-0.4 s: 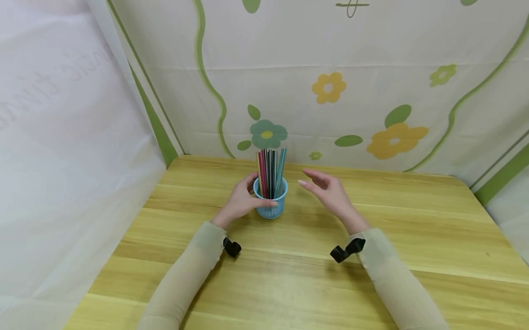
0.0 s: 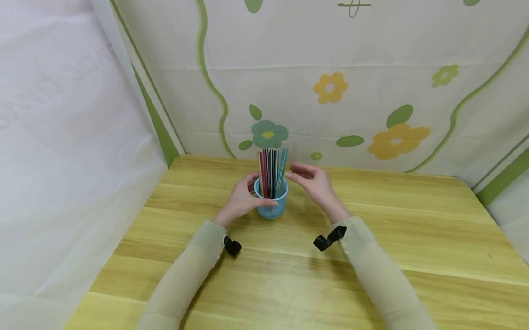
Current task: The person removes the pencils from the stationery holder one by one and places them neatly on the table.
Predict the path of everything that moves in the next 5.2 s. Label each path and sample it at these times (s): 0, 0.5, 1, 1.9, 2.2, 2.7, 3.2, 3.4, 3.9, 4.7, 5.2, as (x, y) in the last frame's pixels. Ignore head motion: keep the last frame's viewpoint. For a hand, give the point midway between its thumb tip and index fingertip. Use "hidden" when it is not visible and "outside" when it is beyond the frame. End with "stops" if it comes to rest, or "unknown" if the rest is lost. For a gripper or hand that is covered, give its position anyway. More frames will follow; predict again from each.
teal striped pencil: (281, 177) (281, 177) (281, 177) (283, 175) (285, 172) (293, 164) (311, 152) (315, 153) (317, 172) (305, 199) (299, 203)
right hand: (289, 169) (284, 168) (283, 168) (285, 163) (287, 160) (298, 152) (317, 139) (321, 140) (322, 157) (309, 183) (301, 188)

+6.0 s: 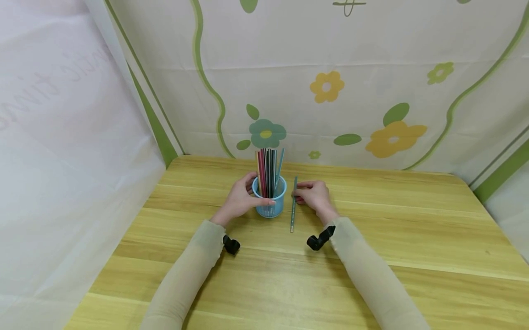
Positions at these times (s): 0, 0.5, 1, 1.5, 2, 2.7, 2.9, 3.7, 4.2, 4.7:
right hand: (295, 189) (294, 190) (294, 189) (295, 188) (297, 182) (292, 171) (288, 171) (281, 170) stops

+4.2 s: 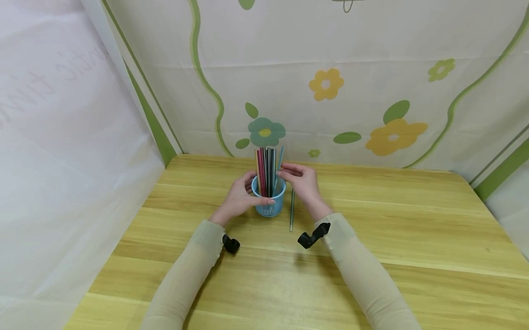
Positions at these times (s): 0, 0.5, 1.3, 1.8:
teal striped pencil: (277, 175) (277, 175) (282, 168) (290, 159)
right hand: (279, 168) (279, 167) (284, 157) (294, 148)

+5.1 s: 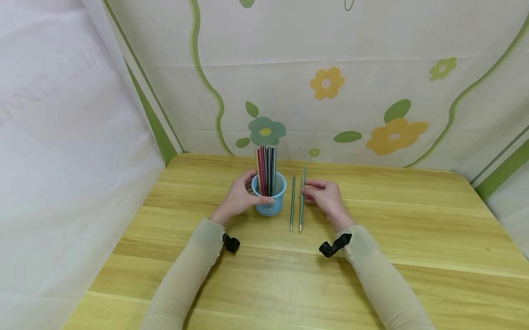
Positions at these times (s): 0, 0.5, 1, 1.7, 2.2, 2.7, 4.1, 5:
right hand: (303, 186) (302, 189) (300, 190) (299, 192) (299, 192) (300, 191) (298, 174) (285, 169)

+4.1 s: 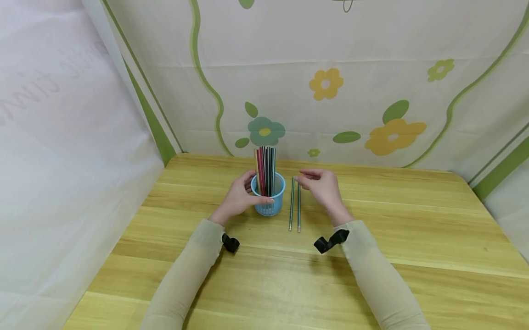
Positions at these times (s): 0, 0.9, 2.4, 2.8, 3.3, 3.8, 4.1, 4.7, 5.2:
right hand: (298, 174) (284, 169) (273, 169) (275, 166) (275, 165) (277, 164) (278, 162) (279, 160) (282, 159)

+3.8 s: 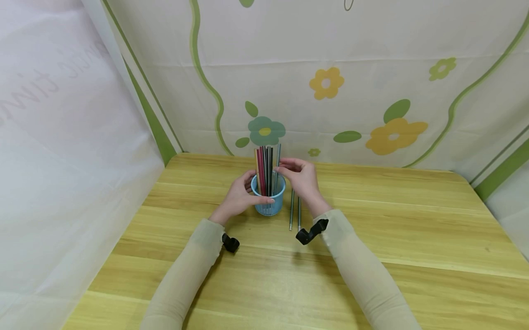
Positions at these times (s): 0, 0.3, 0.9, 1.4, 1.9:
right hand: (277, 163) (278, 162) (280, 160) (282, 159) (286, 154)

